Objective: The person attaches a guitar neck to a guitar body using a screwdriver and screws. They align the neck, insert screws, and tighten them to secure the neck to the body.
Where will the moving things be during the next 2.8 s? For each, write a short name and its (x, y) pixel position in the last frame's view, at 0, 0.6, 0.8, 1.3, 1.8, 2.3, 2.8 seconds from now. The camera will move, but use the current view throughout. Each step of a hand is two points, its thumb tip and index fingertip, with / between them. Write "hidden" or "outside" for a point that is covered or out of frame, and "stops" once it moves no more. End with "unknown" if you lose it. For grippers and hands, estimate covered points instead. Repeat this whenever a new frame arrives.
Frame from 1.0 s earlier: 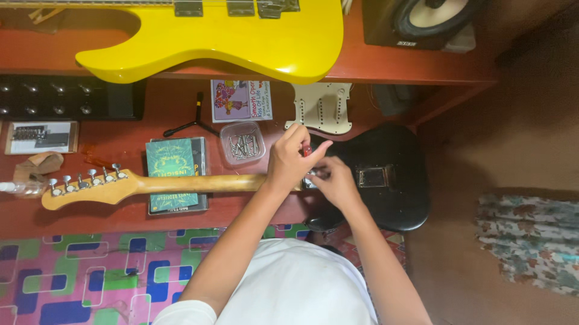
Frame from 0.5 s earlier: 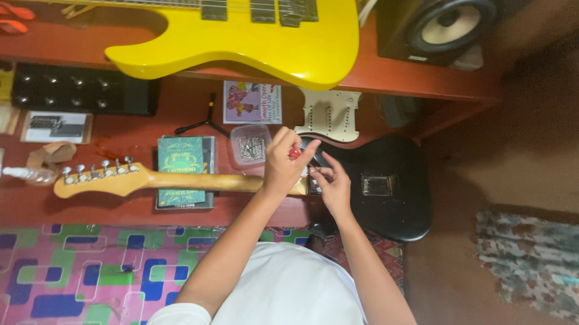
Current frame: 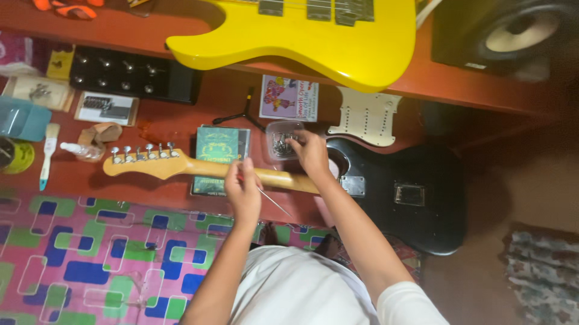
red-handled screwdriver: (262, 192) (301, 213) (319, 215) (295, 215) (135, 206) (45, 191) (63, 190)
square metal neck plate: (353, 185) (353, 185) (355, 189) (312, 179) (143, 146) (121, 113) (59, 100)
left hand: (247, 160)/(254, 175) (300, 174)/(305, 191) (320, 178)/(325, 193) (291, 175)/(297, 173) (138, 166)/(141, 164) (46, 151)/(62, 154) (76, 153)/(87, 148)
right hand: (288, 140)/(292, 131) (350, 199)/(352, 176) (353, 203)/(349, 186) (309, 191)/(303, 183) (170, 155)/(179, 150) (139, 107)/(134, 105) (134, 164)/(134, 163)

